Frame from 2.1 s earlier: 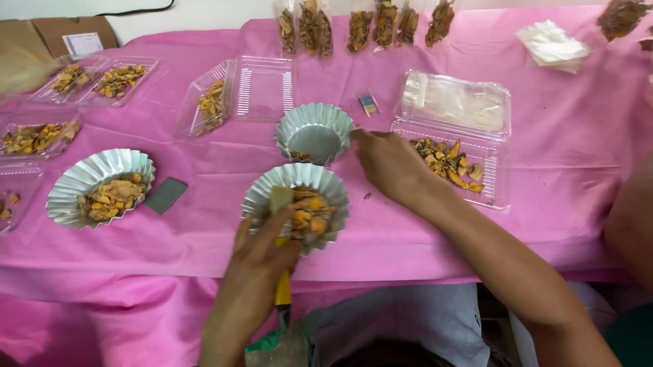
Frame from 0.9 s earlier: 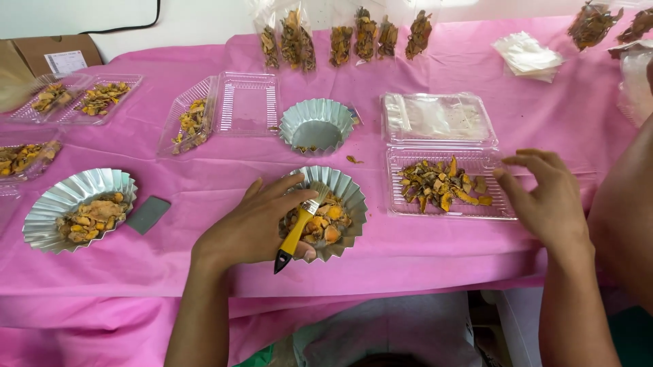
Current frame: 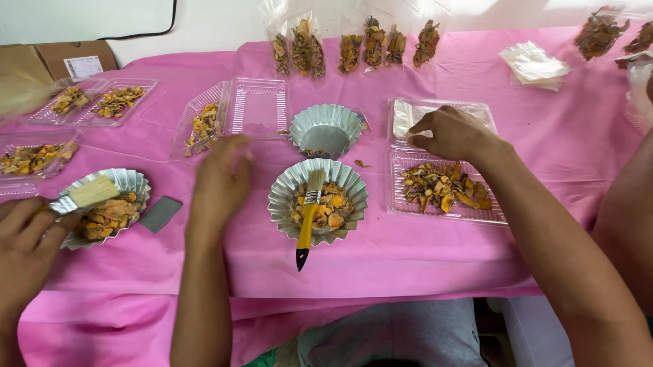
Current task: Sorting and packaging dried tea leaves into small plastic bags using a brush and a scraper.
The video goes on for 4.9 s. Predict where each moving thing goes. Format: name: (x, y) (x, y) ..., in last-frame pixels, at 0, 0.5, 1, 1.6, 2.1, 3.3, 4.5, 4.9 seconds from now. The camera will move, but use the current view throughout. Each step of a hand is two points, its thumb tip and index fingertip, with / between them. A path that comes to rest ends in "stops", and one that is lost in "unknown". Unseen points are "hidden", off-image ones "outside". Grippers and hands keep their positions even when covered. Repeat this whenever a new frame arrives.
clear zip bag: (418, 119) (440, 118) (433, 119) (440, 96) (449, 61) hidden (483, 164) (439, 154)
left hand: (249, 160)/(255, 145) (228, 136)/(233, 125) (272, 116)/(271, 88) (242, 96)/(241, 81) (470, 60)/(417, 99) (418, 136)/(401, 134) (386, 170)/(418, 156) (367, 183)/(374, 153)
right hand: (412, 139)/(410, 134) (384, 135)/(398, 112) (406, 124)/(420, 135) (476, 55)/(485, 62) (479, 84)/(481, 93) (446, 140)/(462, 175) (374, 182)/(419, 105) (373, 227)/(405, 130)

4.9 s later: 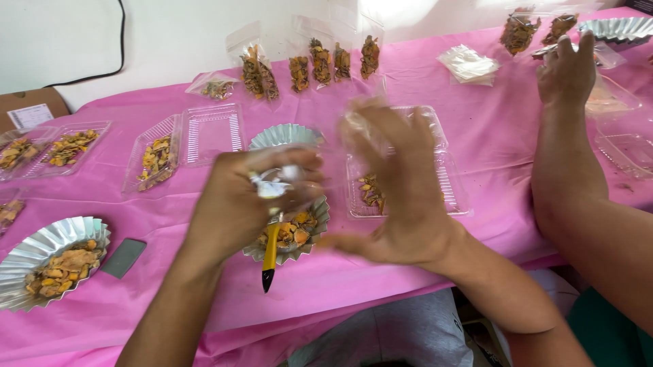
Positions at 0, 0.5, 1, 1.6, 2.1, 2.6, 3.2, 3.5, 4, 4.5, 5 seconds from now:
clear zip bag: (306, 168) (334, 189) (341, 185) (339, 183) (336, 189) (338, 183) (334, 199) (320, 209) (323, 207) (339, 195) (358, 193)
left hand: (316, 195)/(318, 166) (305, 214)/(308, 180) (318, 214)/(311, 193) (313, 220)/(303, 197) (311, 223)/(301, 203) (304, 222)/(313, 204) (312, 239)/(310, 211) (311, 238)/(310, 206) (317, 246)/(308, 201) (326, 228)/(310, 197) (356, 207)/(366, 198)
right hand: (320, 236)/(337, 142) (410, 162)/(413, 166) (411, 155)/(425, 153) (404, 168)/(414, 162) (418, 174)/(422, 172) (428, 177)/(416, 176) (406, 195)/(409, 186) (394, 229)/(419, 167) (360, 210)/(350, 155) (379, 211)/(387, 144) (349, 214)/(361, 145)

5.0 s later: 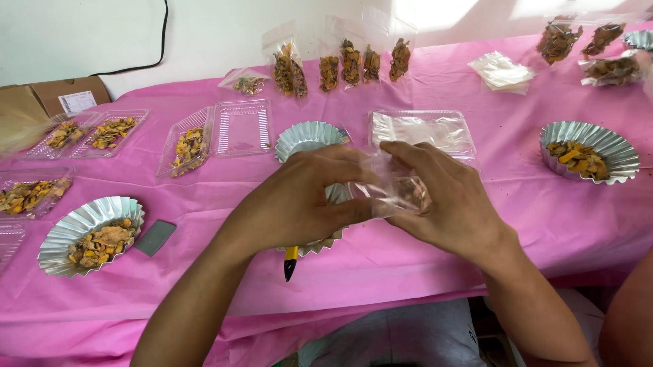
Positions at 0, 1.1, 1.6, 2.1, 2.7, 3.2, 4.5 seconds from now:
clear zip bag: (383, 189) (513, 209) (485, 184) (465, 174) (471, 173) (471, 180) (492, 166)
batch of dried orange-brown pieces: (408, 192) (441, 191) (422, 184) (419, 180) (419, 184) (423, 182) (433, 180)
left hand: (381, 201)/(390, 194) (429, 200)/(424, 177) (415, 175)/(411, 167) (435, 167)/(421, 162) (429, 158)/(429, 151) (402, 181)/(417, 170) (438, 142)/(441, 144)
right hand: (371, 209)/(388, 142) (478, 202)/(491, 144) (467, 210)/(480, 146) (443, 200)/(462, 138) (449, 196)/(479, 130) (457, 210)/(476, 149) (461, 185)/(511, 122)

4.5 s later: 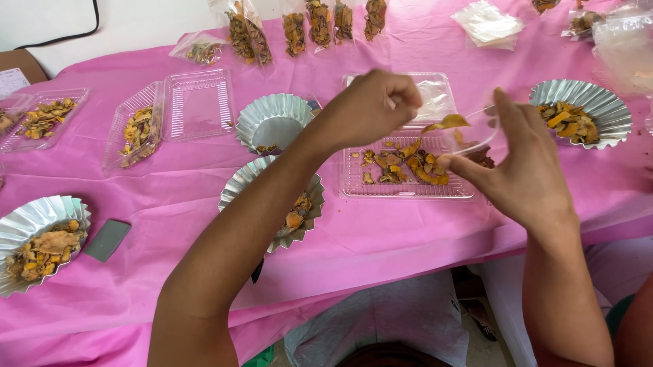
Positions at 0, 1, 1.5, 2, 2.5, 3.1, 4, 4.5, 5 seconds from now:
clear zip bag: (474, 143) (451, 157) (445, 154) (488, 148) (458, 154) (460, 144) (446, 156) (454, 151) (448, 153)
batch of dried orange-brown pieces: (410, 161) (404, 151) (417, 158) (431, 170) (418, 154) (457, 159) (451, 165) stops
left hand: (415, 118)/(418, 119) (381, 153)/(376, 149) (416, 140)/(425, 135) (418, 176)/(437, 156) (404, 150)/(409, 152) (441, 122)/(453, 95) (387, 141)/(386, 146) (386, 163)/(376, 154) (386, 149)/(383, 150)
right hand: (441, 166)/(496, 90) (434, 182)/(461, 109) (425, 178)/(441, 109) (457, 159)/(507, 90) (444, 185)/(470, 117) (434, 168)/(481, 98) (426, 184)/(458, 111) (435, 174)/(474, 105) (430, 182)/(464, 112)

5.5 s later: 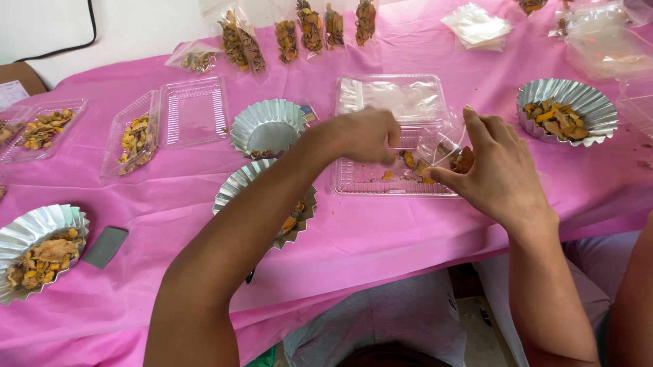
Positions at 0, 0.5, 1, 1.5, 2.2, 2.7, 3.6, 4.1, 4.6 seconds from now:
left hand: (387, 153)/(384, 159) (392, 165)/(382, 162) (389, 167)/(390, 164) (390, 165)/(388, 167) (402, 156)/(393, 147) (412, 147)/(399, 146) (426, 128)/(432, 119) (399, 160)/(395, 160) (415, 129)/(406, 133)
right hand: (432, 177)/(468, 109) (430, 179)/(465, 114) (431, 181)/(463, 115) (432, 181)/(463, 114) (432, 181)/(464, 115) (441, 171)/(485, 107) stops

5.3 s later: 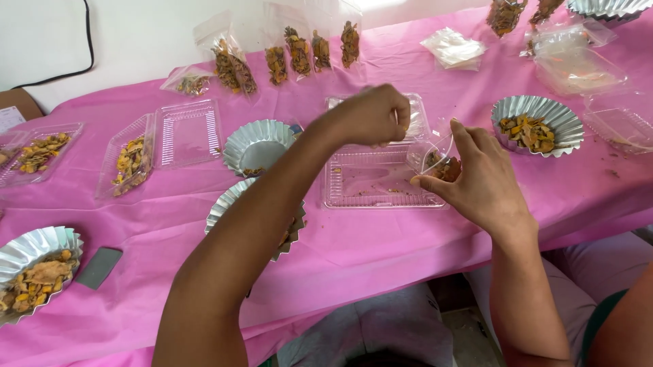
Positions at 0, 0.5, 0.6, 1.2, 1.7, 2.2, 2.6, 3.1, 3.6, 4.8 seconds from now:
clear zip bag: (439, 161) (440, 156) (437, 164) (427, 166) (424, 169) (495, 168) (482, 195) (384, 219) (373, 219) (416, 206)
batch of dried orange-brown pieces: (444, 169) (445, 166) (443, 174) (435, 175) (430, 178) (456, 198) (439, 231) (380, 241) (370, 240) (404, 227)
clear plastic clamshell container: (380, 151) (380, 151) (377, 151) (376, 151) (365, 154) stops
left hand: (403, 139)/(404, 143) (347, 150)/(354, 155) (331, 158)/(337, 156) (327, 165)/(334, 161) (409, 139)/(387, 143) (268, 206)/(273, 206) (264, 320)/(266, 312) (392, 272)/(375, 228) (375, 267)/(374, 238) (369, 256)/(365, 237)
right hand: (418, 184)/(454, 123) (418, 180)/(457, 119) (418, 183)/(455, 121) (410, 191)/(442, 127) (402, 194)/(438, 125) (525, 187)/(521, 105) (552, 196)/(470, 127) (435, 211)/(422, 148) (376, 267)/(375, 225) (397, 264)/(403, 217)

